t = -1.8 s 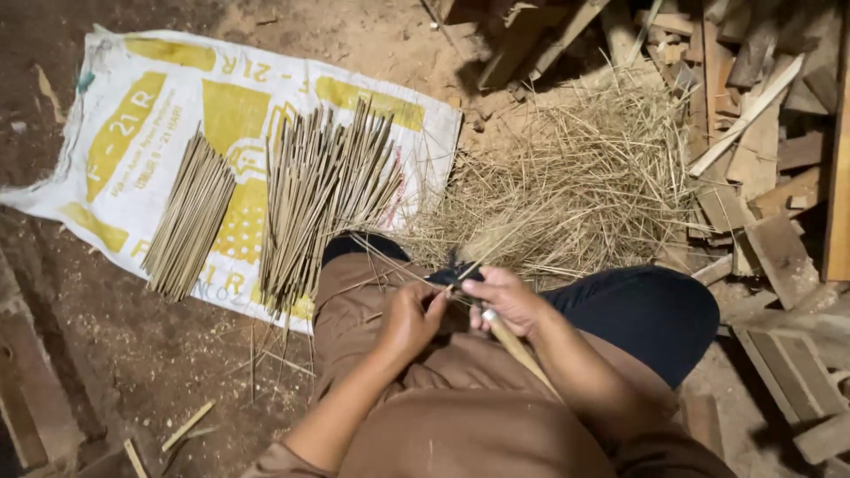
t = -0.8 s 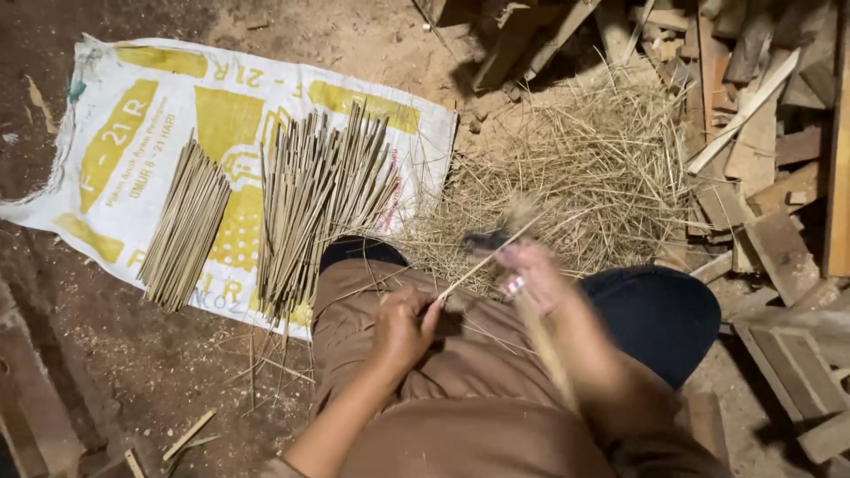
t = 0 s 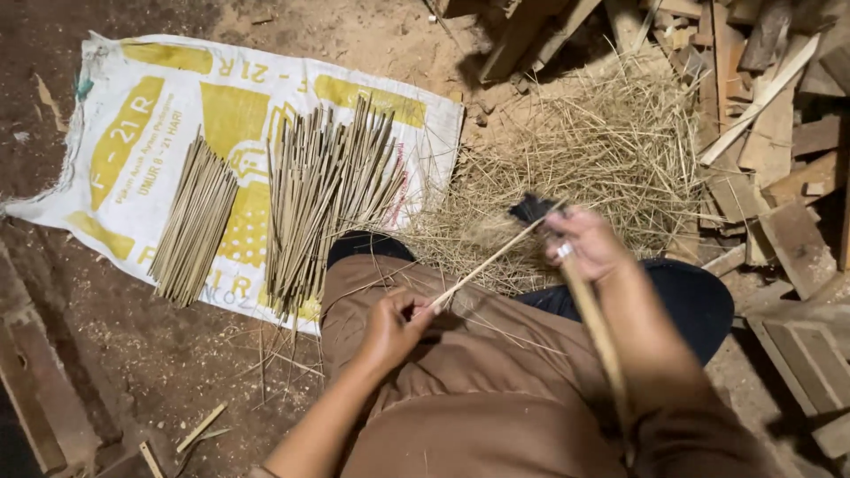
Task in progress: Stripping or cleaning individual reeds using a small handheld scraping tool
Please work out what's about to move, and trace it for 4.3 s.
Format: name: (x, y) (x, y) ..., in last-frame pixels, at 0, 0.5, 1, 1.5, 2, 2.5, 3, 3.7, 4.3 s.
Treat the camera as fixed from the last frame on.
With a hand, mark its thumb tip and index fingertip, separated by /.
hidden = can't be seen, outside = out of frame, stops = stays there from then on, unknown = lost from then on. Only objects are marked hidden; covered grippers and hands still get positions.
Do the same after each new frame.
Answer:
scraping knife with long wooden handle: (584, 300) (567, 300) (561, 307) (535, 308) (517, 323) (580, 304) (561, 305) (564, 325) (564, 309)
thin reed stick: (491, 260) (485, 257) (479, 260) (458, 265) (388, 342) (393, 336) (321, 252) (473, 267) (483, 262)
left hand: (435, 312)/(429, 310) (431, 306)/(423, 307) (423, 305)/(415, 304) (419, 292)/(414, 296) (445, 297)/(441, 296) (441, 308)/(440, 310) (348, 279)/(359, 278) (411, 308)/(407, 284) (429, 312)/(424, 312)
right hand: (546, 216)/(551, 214) (530, 230)/(526, 223) (521, 236)/(524, 232) (496, 248)/(496, 242) (480, 266)/(479, 261) (546, 229)/(548, 225) (536, 247)/(523, 234) (530, 247)/(532, 247) (532, 224)/(532, 219)

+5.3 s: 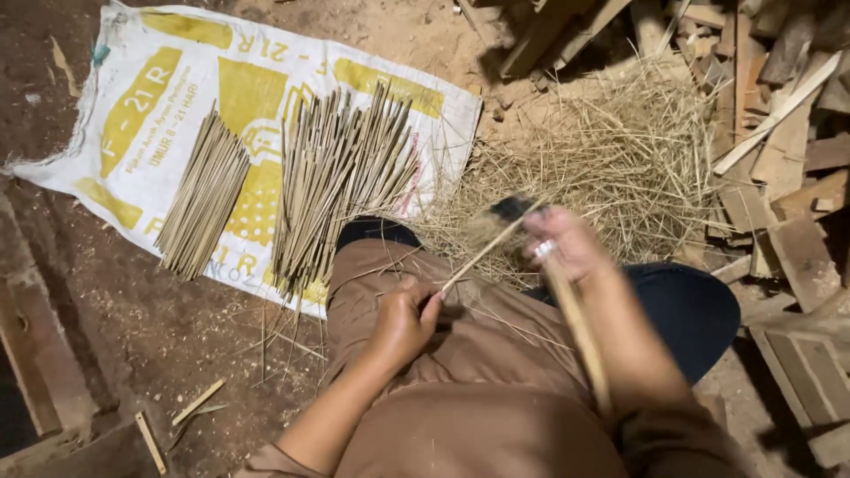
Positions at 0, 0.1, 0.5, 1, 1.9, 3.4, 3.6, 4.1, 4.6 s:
scraping knife with long wooden handle: (566, 297) (595, 283) (581, 290) (580, 289) (580, 279) (510, 322) (568, 288) (552, 289) (540, 295)
thin reed stick: (483, 251) (487, 250) (493, 247) (485, 247) (477, 249) (448, 282) (436, 290) (410, 299) (405, 300)
right hand: (523, 223)/(526, 219) (559, 197)/(563, 193) (541, 201)/(553, 201) (540, 201)/(543, 205) (543, 186)/(546, 185) (466, 272)/(471, 267) (534, 216)/(537, 213) (515, 222)/(517, 222) (505, 230)/(507, 232)

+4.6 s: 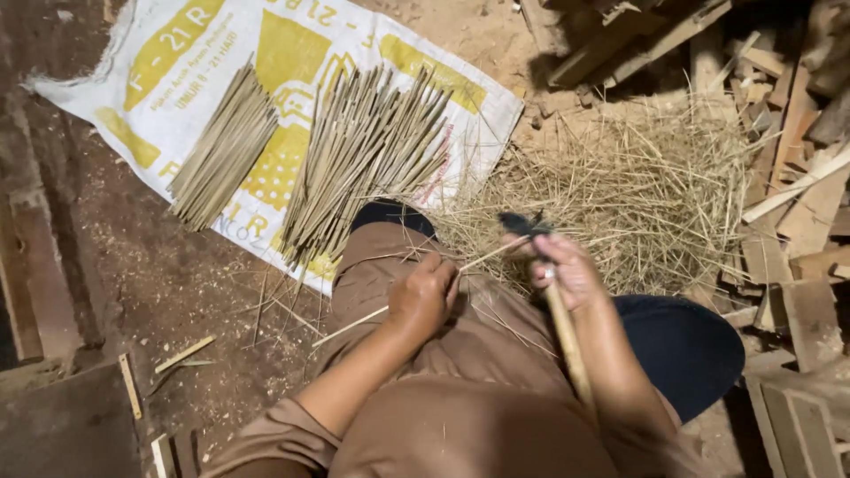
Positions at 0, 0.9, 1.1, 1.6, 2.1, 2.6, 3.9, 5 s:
scraping knife with long wooden handle: (558, 311) (559, 315) (609, 301) (567, 309) (655, 290) (549, 296) (387, 167) (541, 277)
thin reed stick: (422, 291) (468, 260) (489, 251) (471, 254) (418, 261) (429, 262) hidden hidden
left hand: (460, 283)/(454, 281) (422, 293)/(422, 289) (412, 297)/(412, 293) (408, 295)/(407, 288) (359, 301)/(360, 300) (360, 317)/(362, 315) (228, 206)/(234, 204) (417, 272)/(418, 262)
right hand: (535, 240)/(536, 242) (522, 238)/(525, 236) (582, 209)/(584, 210) (531, 233)/(532, 230) (652, 203)/(636, 198) (533, 216)/(515, 217) (339, 126)/(339, 124) (512, 200)/(518, 204)

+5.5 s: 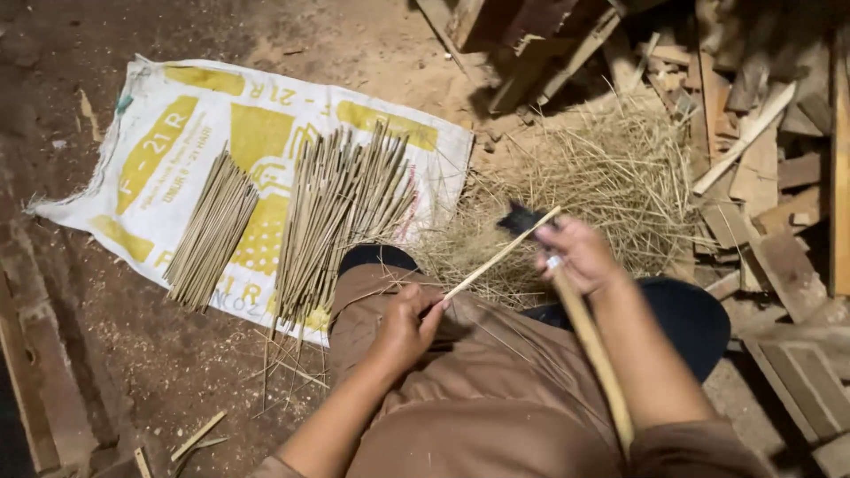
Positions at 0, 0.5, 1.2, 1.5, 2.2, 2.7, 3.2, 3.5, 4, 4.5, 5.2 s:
scraping knife with long wooden handle: (576, 311) (566, 335) (593, 314) (572, 324) (585, 318) (539, 340) (539, 333) (589, 311) (573, 312) (562, 316) (516, 330)
thin reed stick: (499, 256) (501, 257) (496, 260) (501, 265) (496, 266) (494, 265) (494, 267) (491, 273) (484, 272) (475, 273) (443, 298)
left hand: (444, 307)/(445, 304) (449, 313)/(448, 315) (450, 313)/(453, 315) (453, 315)/(463, 318) (449, 314)/(454, 310) (450, 313)/(451, 310) (451, 311)/(447, 310) (439, 317)/(434, 316) (436, 314)/(430, 314) (433, 308)/(430, 309) (454, 300)/(451, 297)
right hand: (532, 231)/(540, 231) (515, 256)/(517, 252) (551, 223)/(547, 218) (523, 243)/(529, 245) (543, 237)/(549, 238) (510, 265)/(511, 263) (510, 257)/(519, 258) (543, 235)/(549, 235) (535, 241)/(534, 238) (521, 254)/(524, 251) (477, 278)/(479, 276)

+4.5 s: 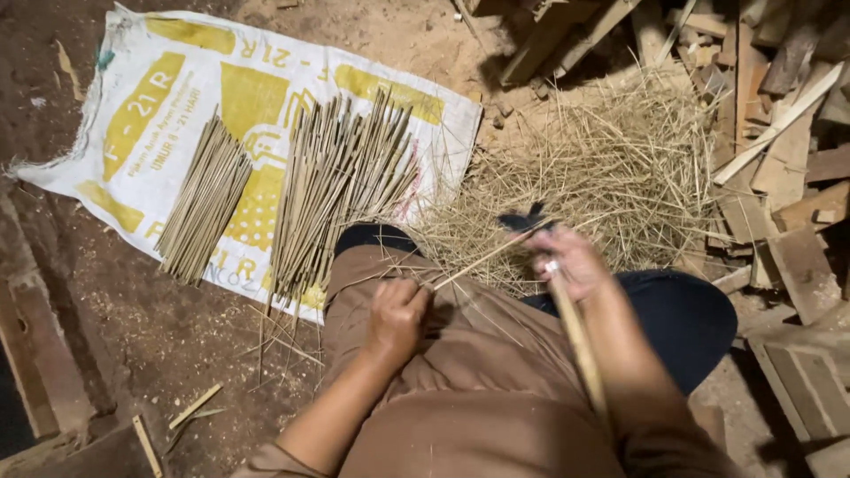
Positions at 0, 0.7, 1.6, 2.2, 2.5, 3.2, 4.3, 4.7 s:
scraping knife with long wooden handle: (567, 311) (518, 323) (542, 318) (560, 303) (522, 310) (548, 318) (520, 332) (513, 330)
thin reed stick: (478, 263) (443, 287) (448, 310) (360, 267) (410, 279) (462, 270) (482, 262) (479, 261)
left hand: (432, 297)/(429, 298) (455, 291)/(452, 287) (457, 302)/(457, 309) (367, 270)/(376, 273) (398, 277)/(412, 271) (433, 301)/(431, 297) (439, 310)/(441, 307) (437, 313)/(438, 317)
right hand: (529, 243)/(531, 240) (481, 267)/(482, 264) (511, 253)/(520, 253) (540, 237)/(527, 237) (495, 243)/(490, 245) (511, 237)/(521, 236) (491, 254)/(495, 251) (483, 260)/(486, 259)

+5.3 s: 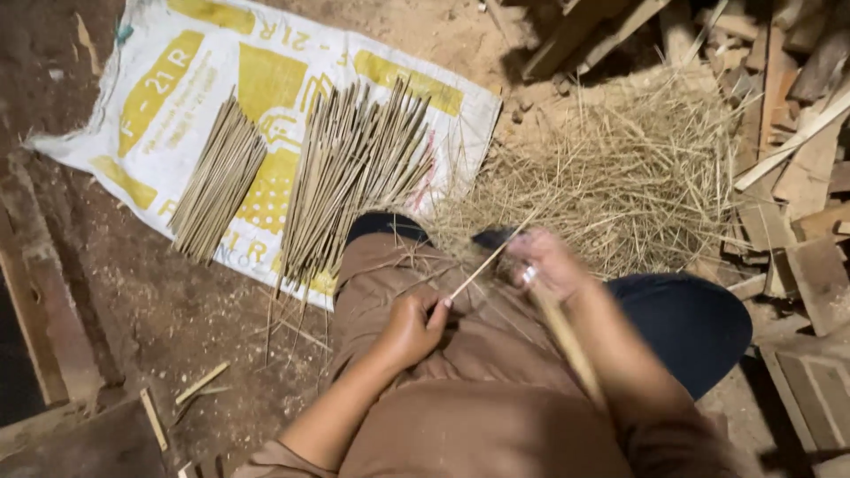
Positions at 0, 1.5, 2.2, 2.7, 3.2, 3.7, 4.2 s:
scraping knife with long wooden handle: (550, 312) (584, 298) (509, 338) (529, 311) (545, 296) (525, 292) (512, 300)
thin reed stick: (489, 260) (491, 261) (484, 262) (438, 293) (409, 307) (396, 303) (396, 295)
left hand: (444, 310)/(442, 317) (442, 305)/(459, 303) (440, 299)/(460, 298) (448, 290)/(451, 289) (439, 289)/(437, 287) (426, 282)/(420, 283) (422, 285)/(417, 284)
right hand: (510, 248)/(516, 248) (546, 212)/(548, 210) (467, 282)/(475, 281) (484, 254)/(493, 252) (507, 229)/(512, 226) (482, 233)/(486, 232) (470, 242)/(472, 239)

